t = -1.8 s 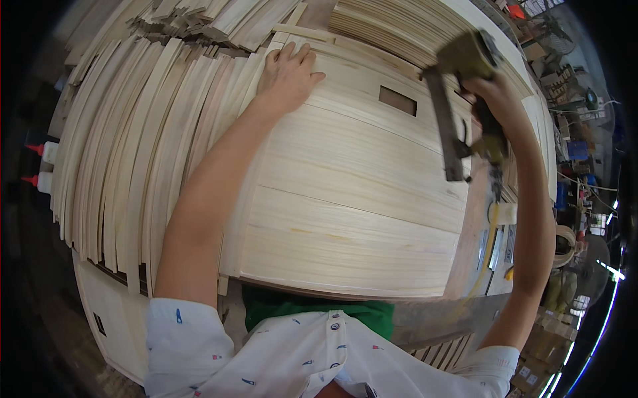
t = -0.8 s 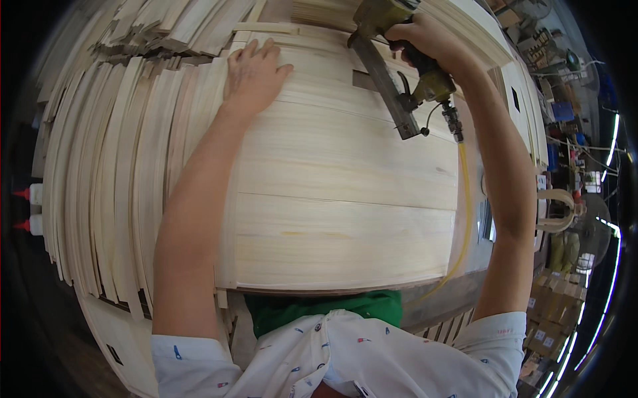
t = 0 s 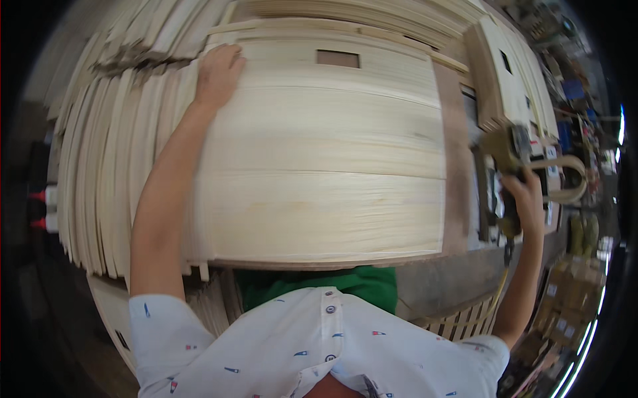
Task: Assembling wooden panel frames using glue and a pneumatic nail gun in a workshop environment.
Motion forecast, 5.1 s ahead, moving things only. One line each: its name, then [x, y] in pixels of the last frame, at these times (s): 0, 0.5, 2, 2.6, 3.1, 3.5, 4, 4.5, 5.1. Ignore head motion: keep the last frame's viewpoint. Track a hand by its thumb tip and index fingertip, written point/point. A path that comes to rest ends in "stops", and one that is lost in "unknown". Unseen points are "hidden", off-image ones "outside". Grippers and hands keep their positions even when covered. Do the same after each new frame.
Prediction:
olive-green pneumatic nail gun: [503, 174] [491, 197] [482, 197] [482, 195] [481, 200] [459, 197] [453, 199] [452, 196] [482, 202]
thin pale wooden strip: hidden [158, 188] [320, 178] [333, 249] [333, 241] [328, 243] [326, 244] [321, 242] [319, 237]
left hand: [240, 59]/[236, 47] [159, 164]/[149, 145] [307, 200]/[307, 171] [367, 255]/[371, 246] [354, 250]/[364, 244] [315, 245]/[328, 230] [372, 242]/[382, 230] [373, 243]/[383, 231] [388, 242]/[394, 237]
right hand: [508, 176]/[508, 171] [486, 218]/[500, 202] [477, 214]/[495, 199] [477, 211]/[496, 197] [476, 216]/[492, 201] [448, 210]/[471, 197] [439, 215]/[464, 199] [443, 207]/[466, 194] [473, 210]/[483, 206]

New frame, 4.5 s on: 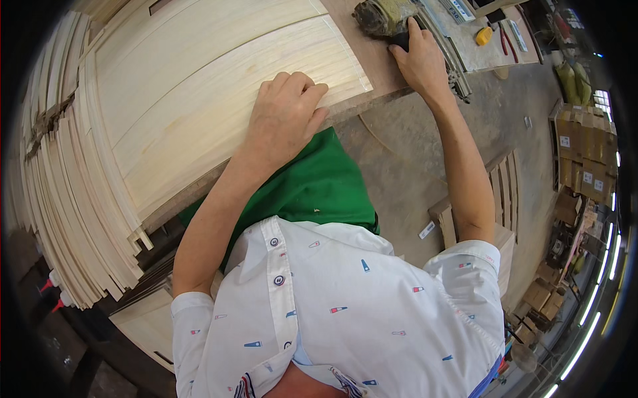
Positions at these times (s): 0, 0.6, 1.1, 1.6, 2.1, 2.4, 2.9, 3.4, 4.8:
olive-green pneumatic nail gun: [397, 28] [437, 19] [443, 103] [425, 101] [399, 82] [347, 68] [245, 107] [181, 140] [501, 57]
thin pale wooden strip: [254, 142] [250, 144] [242, 147] [226, 152] [256, 137] stops
left hand: [322, 112]/[324, 90] [342, 104]/[345, 93] [339, 105]/[342, 96] [335, 105]/[334, 97] [165, 205]/[147, 176] [158, 216]/[144, 194] [165, 204]/[156, 185] [166, 200]/[155, 181] [160, 216]/[150, 192]
right hand: [394, 45]/[413, 19] [430, 30]/[441, 26] [438, 108]/[445, 106] [421, 115]/[433, 108] [393, 102]/[400, 95] [357, 91]/[366, 72] [230, 173]/[248, 126] [171, 218]/[180, 169] [510, 71]/[506, 61]

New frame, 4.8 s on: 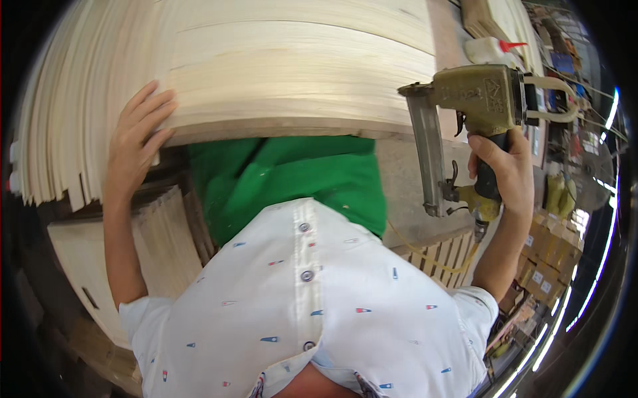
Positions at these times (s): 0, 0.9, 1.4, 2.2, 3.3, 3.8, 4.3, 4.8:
olive-green pneumatic nail gun: [474, 129] [457, 109] [456, 111] [461, 99] stops
thin pale wooden strip: hidden hidden outside outside [414, 30] [404, 35] [399, 43] [400, 53]
left hand: [164, 132]/[169, 108] [126, 19]/[123, 9] outside [158, 85]/[166, 76] [409, 32]/[399, 24] [398, 19]/[398, 7] [398, 24]/[405, 17] [401, 21]/[404, 15]
right hand: [472, 139]/[475, 132] [471, 101]/[466, 108] [472, 128]/[477, 124] [275, 41]/[274, 19] [402, 111]/[423, 93] [400, 81]/[419, 70] [392, 79]/[413, 68] [393, 75]/[412, 67]

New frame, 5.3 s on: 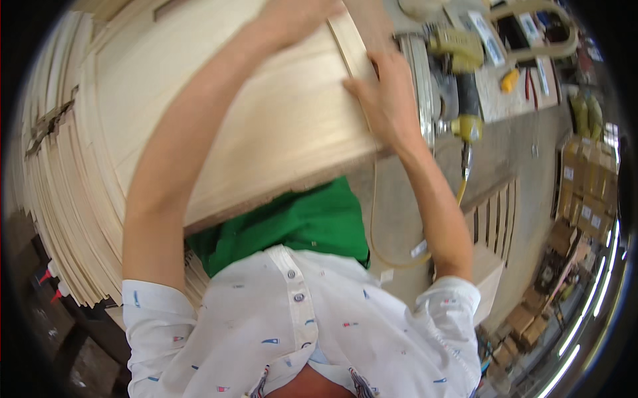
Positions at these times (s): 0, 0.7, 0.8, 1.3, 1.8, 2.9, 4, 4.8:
olive-green pneumatic nail gun: [454, 75] [458, 76] [457, 69] outside outside outside outside [475, 163]
left hand: [333, 2]/outside [345, 13]/outside [346, 14]/outside [343, 13]/outside [341, 12]/outside [352, 41]/[357, 23] [352, 40]/[358, 23] [375, 152]/[382, 126]
right hand: [347, 81]/[369, 57] [465, 77]/[467, 80] [462, 70]/[466, 74] outside outside outside outside/[456, 4] [476, 169]/[480, 166]

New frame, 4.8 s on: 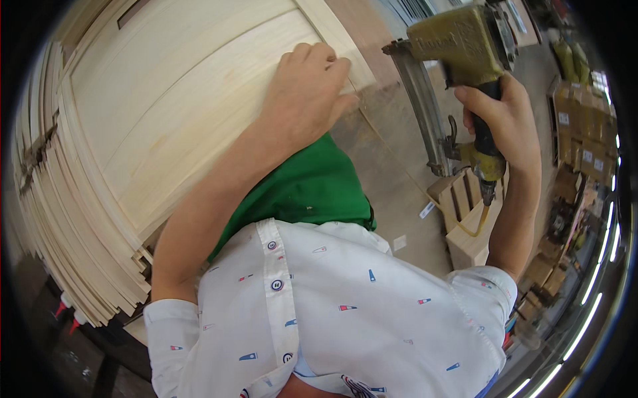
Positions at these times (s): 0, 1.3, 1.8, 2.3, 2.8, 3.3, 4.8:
olive-green pneumatic nail gun: [459, 85] [434, 106] [429, 95] [424, 28] outside outside [375, 5]
left hand: [353, 98]/[354, 70] [346, 92]/[343, 74] [348, 91]/[344, 73] [346, 99]/[334, 63] [281, 65]/[243, 31] unknown
right hand: [461, 90]/[466, 90] [435, 116]/[448, 113] [436, 110]/[449, 110] [437, 43]/[444, 40] outside outside [389, 16]/[405, 19]

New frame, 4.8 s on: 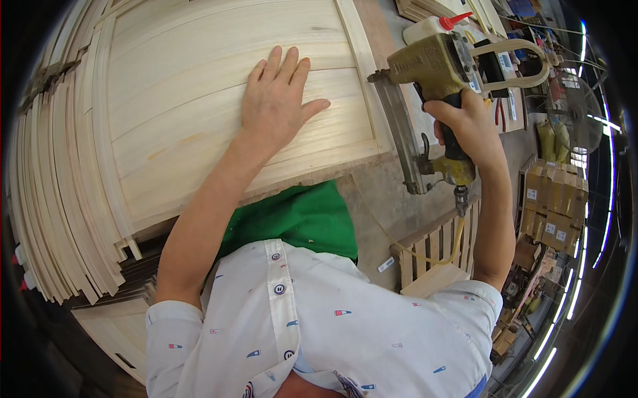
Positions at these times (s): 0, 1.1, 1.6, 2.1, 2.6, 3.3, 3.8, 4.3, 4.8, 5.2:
olive-green pneumatic nail gun: [431, 99] [441, 99] stops
wooden panel with rectangular cutout: [234, 75] [234, 75] [227, 77] [226, 74] [186, 102] [148, 350] [155, 352] [154, 348] [134, 354] [134, 354]
thin pale wooden strip: [264, 177] [264, 177] [250, 179] [234, 187] [228, 219] [189, 341] [197, 342] [198, 340] [166, 352] hidden
thin pale wooden strip: [363, 55] [363, 55] [359, 41] [368, 27] [344, 4] [96, 300] [105, 300] [108, 296] hidden hidden
left hand: [323, 100]/[306, 61] [235, 206]/[226, 171] [198, 209]/[192, 188] [111, 182]/[94, 171] [118, 236]/[97, 221] [217, 392]/[221, 396] [222, 388]/[227, 394] [223, 387]/[227, 393] [132, 341]/[125, 333] [110, 108]/[109, 91]
right hand: [430, 105]/[437, 109] [453, 94]/[455, 97] [378, 110]/[386, 93] [389, 105]/[386, 87] [376, 102]/[379, 87] [125, 303]/[105, 289] [136, 302]/[118, 286] [136, 303]/[118, 285] [159, 310]/[148, 304] [316, 15]/[316, 22]

